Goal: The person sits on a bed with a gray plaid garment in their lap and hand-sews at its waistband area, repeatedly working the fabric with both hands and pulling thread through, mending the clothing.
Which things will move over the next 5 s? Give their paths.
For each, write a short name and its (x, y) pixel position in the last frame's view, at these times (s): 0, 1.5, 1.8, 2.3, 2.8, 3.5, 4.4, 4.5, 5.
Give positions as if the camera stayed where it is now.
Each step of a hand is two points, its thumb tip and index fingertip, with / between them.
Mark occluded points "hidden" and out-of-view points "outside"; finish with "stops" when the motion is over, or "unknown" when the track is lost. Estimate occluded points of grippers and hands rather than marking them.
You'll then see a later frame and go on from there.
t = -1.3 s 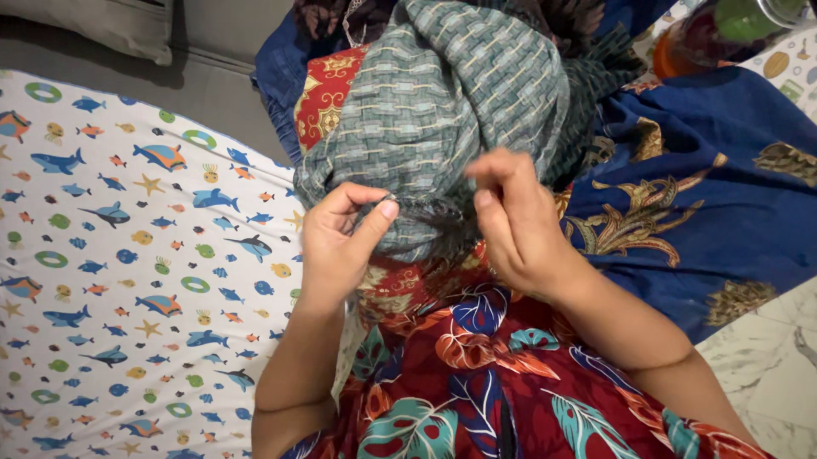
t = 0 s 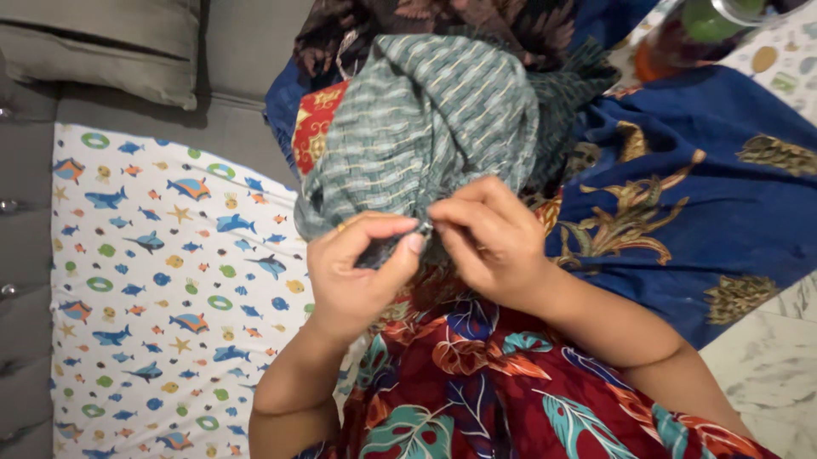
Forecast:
gray plaid garment: (428, 134) (459, 167) (459, 145) (452, 142) (448, 149) (456, 147) (468, 140) (467, 142) (472, 136)
sewing needle with thread: (428, 219) hidden hidden hidden hidden (615, 167) hidden hidden hidden
left hand: (415, 240)/(410, 223) (491, 161)/(501, 148) (478, 172)/(485, 153) (455, 154)/(462, 128) (498, 118)/(509, 99) (505, 151)/(515, 132) (473, 151)/(478, 144) (470, 152)/(474, 148) (471, 170)/(474, 166)
right hand: (438, 218)/(436, 205) (766, 202)/outside outside (535, 232)/(536, 212) outside/(741, 449) (635, 202)/(647, 163) outside outside outside

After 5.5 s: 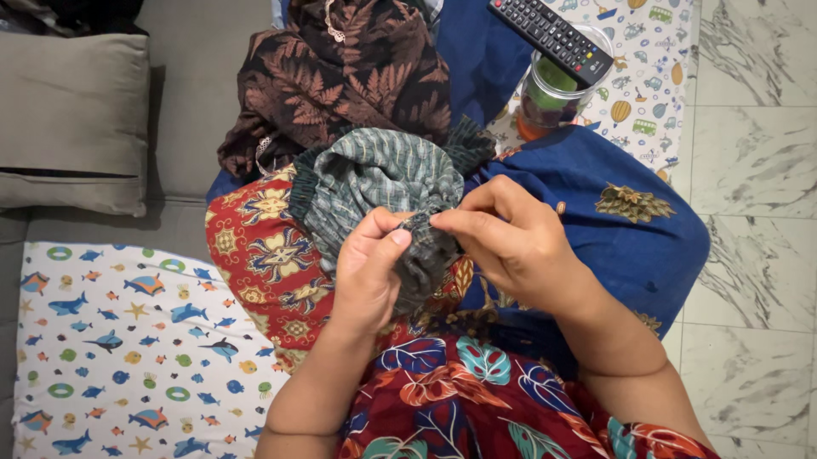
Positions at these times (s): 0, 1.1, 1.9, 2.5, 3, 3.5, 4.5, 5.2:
gray plaid garment: (386, 199) (386, 200) (377, 209) (388, 214) (386, 216) (381, 208) (382, 202) (382, 201)
sewing needle with thread: (426, 222) (429, 218) (428, 204) hidden hidden (432, 202) (434, 199) (445, 213)
left hand: (403, 234)/(404, 230) (414, 235)/(424, 222) (418, 219)/(424, 205) (363, 186)/(370, 179) (345, 181)/(351, 175) (400, 206)/(407, 201) (421, 220)/(419, 206) (425, 224)/(439, 212)
right hand: (455, 229)/(439, 216) (450, 220)/(442, 209) (443, 229)/(431, 214) (714, 285)/(718, 266) outside (462, 208)/(447, 192) (459, 211)/(449, 196) (464, 214)/(455, 207)

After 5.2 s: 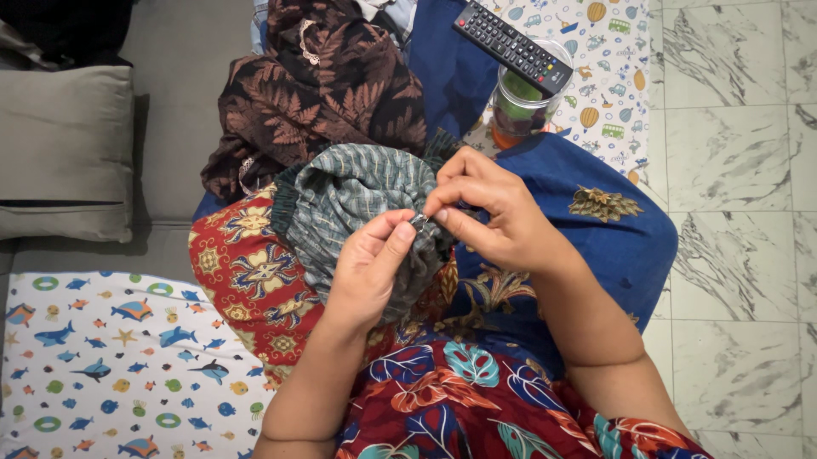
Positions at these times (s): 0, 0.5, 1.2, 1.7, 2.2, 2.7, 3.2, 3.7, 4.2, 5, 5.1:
sewing needle with thread: (423, 217) (406, 206) hidden hidden (415, 204) (412, 205) (421, 215) (417, 212) (413, 211) hidden hidden
left hand: (407, 230)/(419, 218) (396, 219)/(403, 209) (365, 202)/(372, 193) (384, 208)/(389, 200) (391, 218)/(394, 214) (394, 221)/(392, 216) (402, 229)/(410, 219) (402, 227)/(410, 219) (401, 223)/(403, 215) (380, 214)/(379, 210) (382, 215)/(381, 211)
right hand: (440, 217)/(431, 211) (419, 233)/(410, 218) (767, 122)/(759, 120) (557, 157)/(560, 145) (435, 216)/(428, 198) (435, 217)/(427, 200) (440, 217)/(434, 208) (433, 222)/(427, 212) (428, 243)/(409, 221) (793, 159)/(763, 163) (795, 158)/(769, 160)

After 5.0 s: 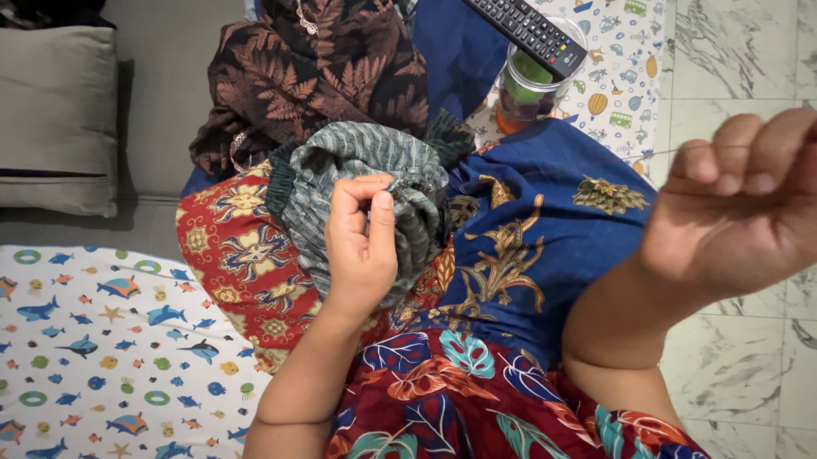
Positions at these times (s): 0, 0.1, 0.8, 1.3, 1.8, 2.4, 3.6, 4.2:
gray plaid garment: (365, 191) (365, 191) (376, 199) (380, 197) (381, 201) (372, 199) (386, 210) (380, 207)
left hand: (385, 195)/(384, 192) (387, 197)/(386, 193) (416, 226)/(419, 220) (409, 233)/(394, 201) (415, 217)/(402, 200) (406, 211)/(409, 204) (430, 283)/(431, 265) (439, 285)/(429, 277)
right hand: outside/(790, 156) outside/(794, 153) (522, 206)/(511, 204) (496, 231)/(489, 229) (506, 211)/(497, 208) (465, 213)/(462, 211) (461, 271)/(462, 270) (453, 274)/(454, 269)

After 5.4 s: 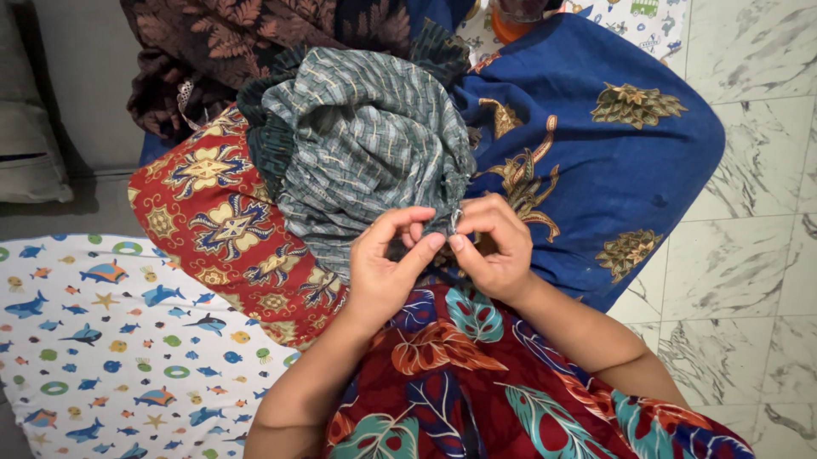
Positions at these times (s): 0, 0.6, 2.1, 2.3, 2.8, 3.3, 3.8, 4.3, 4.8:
gray plaid garment: (365, 153) (370, 148) (372, 137) (368, 139) (369, 136) (364, 139) (363, 144) (369, 142) (374, 147)
sewing needle with thread: hidden hidden (424, 212) (421, 218) (420, 222) (415, 225) (412, 227) (417, 213) (414, 207)
left hand: (438, 239)/(427, 212) (435, 238)/(425, 230) (403, 226)/(399, 217) (407, 229)/(400, 222) (403, 232)/(397, 225) (399, 236)/(403, 232) (395, 240)/(404, 236) (407, 224)/(405, 216) (388, 194)/(379, 195)
right hand: (454, 236)/(458, 229) (448, 250)/(451, 243) (445, 224)/(438, 212) (440, 225)/(434, 215) (440, 224)/(432, 217) (436, 224)/(424, 218) (437, 224)/(423, 219) (426, 243)/(422, 226) (593, 193)/(586, 192)

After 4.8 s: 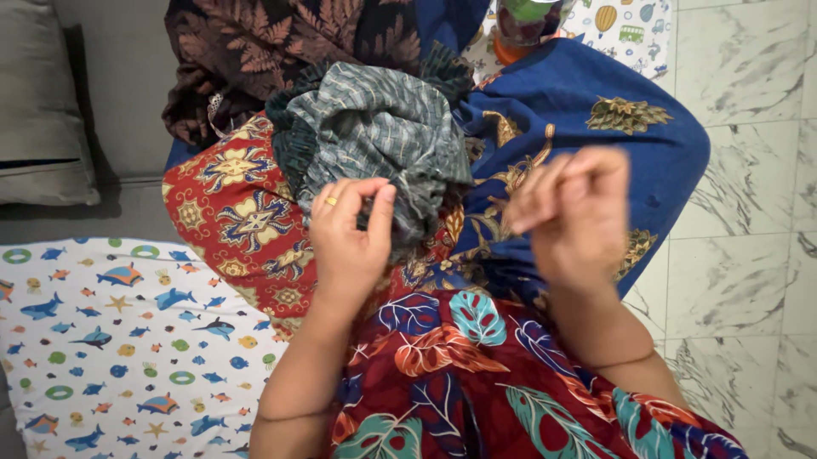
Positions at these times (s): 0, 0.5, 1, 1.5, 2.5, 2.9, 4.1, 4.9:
left hand: (390, 189)/(383, 191) (385, 177)/(377, 179) (396, 188)/(388, 190) (406, 195)/(396, 191) (393, 209)/(398, 205) (398, 205)/(401, 206) (365, 188)/(369, 188) (388, 199)/(393, 196)
right hand: (577, 184)/(571, 183) (570, 191)/(565, 186) (429, 209)/(420, 189) (432, 204)/(424, 184) (431, 203)/(421, 197) (426, 203)/(424, 194) (705, 241)/(706, 219) (426, 209)/(419, 195)

